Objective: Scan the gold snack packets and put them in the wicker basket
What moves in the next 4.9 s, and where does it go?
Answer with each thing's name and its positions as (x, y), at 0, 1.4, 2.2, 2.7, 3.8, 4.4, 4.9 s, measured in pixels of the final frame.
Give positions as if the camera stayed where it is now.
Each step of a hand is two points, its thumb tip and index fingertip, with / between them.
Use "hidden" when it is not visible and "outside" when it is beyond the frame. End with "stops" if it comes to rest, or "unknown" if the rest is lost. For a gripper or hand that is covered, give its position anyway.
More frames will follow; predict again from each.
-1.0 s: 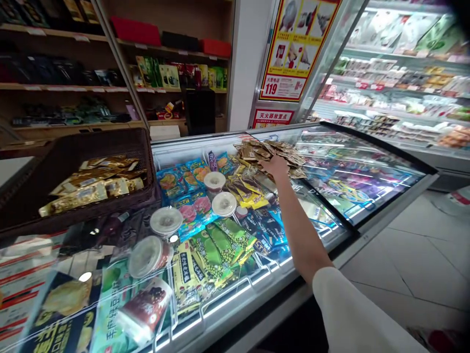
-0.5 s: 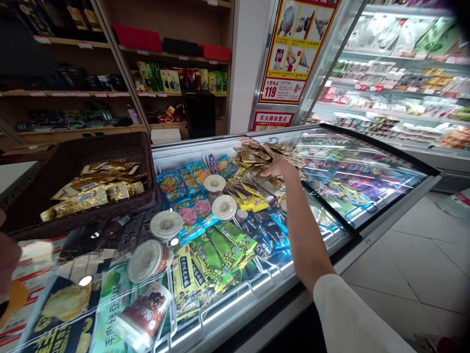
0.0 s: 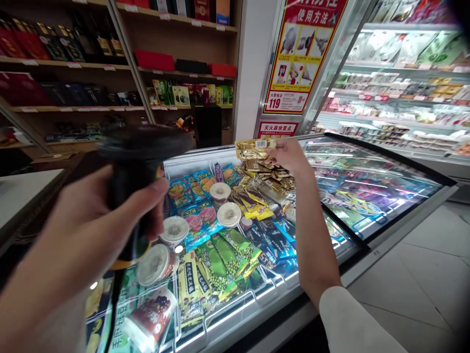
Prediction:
black barcode scanner: (138, 181) (187, 178) (47, 169) (64, 177) (162, 173) (174, 173) (180, 179)
gold snack packet: (254, 149) (216, 155) (146, 181) hidden hidden hidden hidden
gold snack packet: hidden hidden hidden (261, 168) (262, 156) (220, 154) (214, 154)
left hand: (173, 187)/(158, 195) (207, 189)/(194, 192) (111, 165)/(102, 170) (122, 178)/(104, 191) (187, 178)/(176, 183) (194, 180)/(183, 183) (200, 183)/(190, 186)
right hand: (260, 150)/(266, 153) (220, 156)/(224, 161) (144, 173)/(158, 175) (260, 167)/(262, 172) (264, 162)/(267, 156) (230, 152)/(232, 156) (225, 155)/(231, 158)

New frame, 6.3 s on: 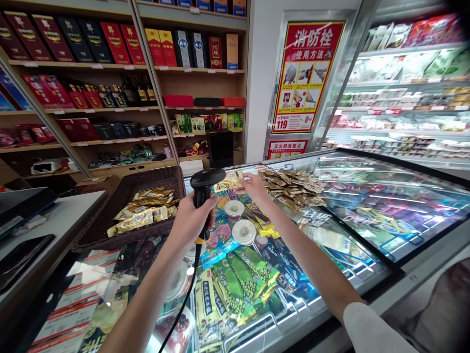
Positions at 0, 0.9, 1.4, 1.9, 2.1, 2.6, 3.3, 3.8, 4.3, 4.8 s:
black barcode scanner: (203, 195) (190, 190) (191, 191) (192, 193) (192, 195) (192, 196) (193, 195) (197, 195) (203, 195) (208, 198)
gold snack packet: hidden hidden hidden hidden hidden (282, 183) (286, 174) (257, 170) (241, 166) (240, 167)
left hand: (221, 198)/(211, 203) (212, 195)/(202, 199) (213, 197)/(200, 208) (215, 197)/(201, 207) (213, 195)/(200, 207) (210, 194)/(199, 212) (214, 196)/(202, 208) (218, 199)/(206, 207) (221, 200)/(210, 208) (224, 202)/(214, 210)
right hand: (235, 178)/(238, 179) (258, 184)/(256, 185) (273, 184)/(282, 182) (279, 186)/(283, 185) (279, 186)/(283, 185) (281, 183)/(278, 189) (293, 175)/(294, 177) (266, 173)/(263, 171) (249, 171)/(251, 174) (247, 171)/(251, 173)

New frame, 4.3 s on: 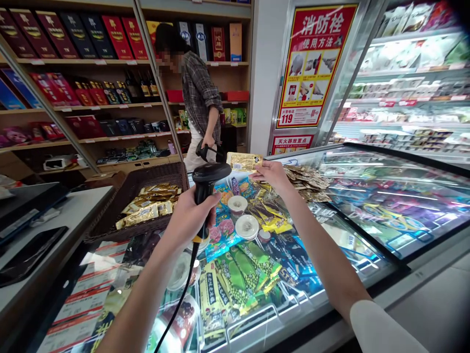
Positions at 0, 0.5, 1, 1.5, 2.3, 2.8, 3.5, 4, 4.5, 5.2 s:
black barcode scanner: (206, 190) (210, 193) (144, 179) (115, 177) (181, 184) (185, 182) (188, 186) (201, 190) (206, 191) (205, 190)
gold snack packet: (244, 162) (243, 163) (221, 200) (167, 191) hidden hidden hidden hidden hidden hidden
gold snack packet: hidden hidden hidden hidden hidden (282, 186) (305, 175) (237, 163) (237, 169) (237, 169)
left hand: (224, 195)/(213, 202) (226, 197)/(217, 204) (170, 178)/(159, 184) (148, 177)/(134, 186) (202, 187)/(193, 188) (208, 188)/(195, 190) (212, 191)/(202, 193) (223, 193)/(210, 204) (225, 193)/(216, 203) (221, 194)/(213, 201)
right hand: (252, 167)/(254, 170) (250, 166)/(254, 169) (233, 189)/(233, 190) (164, 180)/(169, 185) (280, 178)/(289, 180) (276, 181)/(285, 188) (297, 175)/(302, 175) (249, 164)/(252, 166) (245, 170)/(248, 172) (247, 169)/(249, 170)

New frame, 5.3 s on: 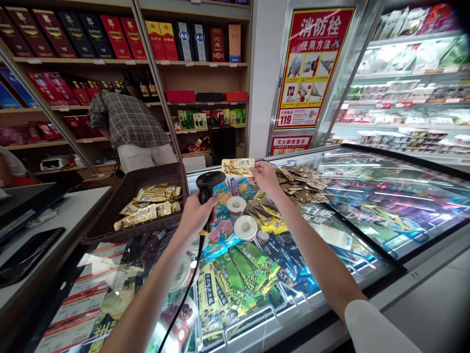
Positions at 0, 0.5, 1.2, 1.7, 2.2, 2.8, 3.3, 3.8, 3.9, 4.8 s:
black barcode scanner: (207, 193) (192, 187) (161, 170) (198, 164) (210, 170) (216, 175) (222, 178) (222, 176) (219, 175) (215, 172)
gold snack packet: (238, 167) (229, 177) hidden hidden hidden hidden hidden hidden hidden hidden
gold snack packet: hidden hidden hidden (301, 190) (281, 178) (251, 161) (254, 157) (255, 155) (253, 158) hidden
left hand: (221, 196)/(213, 202) (208, 188)/(199, 194) (185, 170)/(176, 174) (220, 168)/(210, 171) (228, 172)/(218, 177) (233, 177)/(225, 181) (237, 182)/(230, 186) (236, 181)/(231, 185) (234, 179)/(228, 182) (232, 176)/(224, 183)
right hand: (248, 168)/(250, 169) (236, 175)/(240, 175) (254, 175)/(251, 177) (296, 191)/(303, 186) unknown

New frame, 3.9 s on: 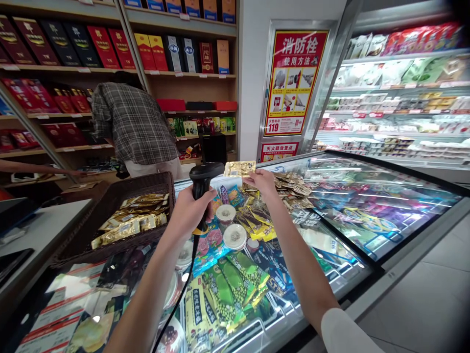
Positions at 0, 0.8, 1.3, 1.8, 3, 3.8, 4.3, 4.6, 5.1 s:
black barcode scanner: (203, 188) (198, 187) (189, 185) (193, 182) (204, 186) (204, 189) (199, 185) (201, 185) (184, 181)
gold snack packet: hidden hidden (276, 194) hidden (239, 166) (229, 169) (223, 178) hidden hidden
left hand: (217, 192)/(212, 195) (214, 191)/(207, 197) (207, 186)/(201, 190) (211, 186)/(204, 190) (221, 191)/(213, 193) (221, 191)/(213, 198) (218, 190)/(209, 194) (221, 194)/(210, 196) (205, 186)/(199, 190)

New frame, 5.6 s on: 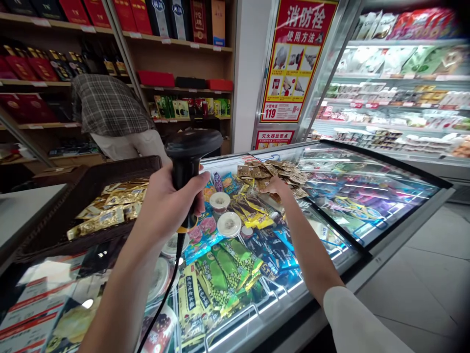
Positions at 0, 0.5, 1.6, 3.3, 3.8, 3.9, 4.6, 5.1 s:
black barcode scanner: (187, 169) (180, 164) (205, 175) (159, 160) (170, 162) (171, 162) (183, 167) (181, 167)
gold snack packet: (267, 186) (271, 174) (242, 153) hidden hidden hidden hidden hidden
gold snack packet: hidden hidden hidden hidden (237, 194) (235, 197) (225, 203) (221, 153)
left hand: (212, 175)/(201, 176) (203, 170)/(194, 174) (223, 181)/(214, 189) (191, 165)/(177, 172) (202, 166)/(188, 171) (201, 166)/(188, 172) (208, 172)/(197, 178) (207, 169)/(195, 177)
right hand: (261, 192)/(267, 189) (274, 170)/(275, 168) (246, 153)/(251, 155) (240, 183)/(242, 180) (240, 200)/(237, 194) (232, 200)/(234, 192) (230, 192)/(226, 194) (231, 154)/(232, 159)

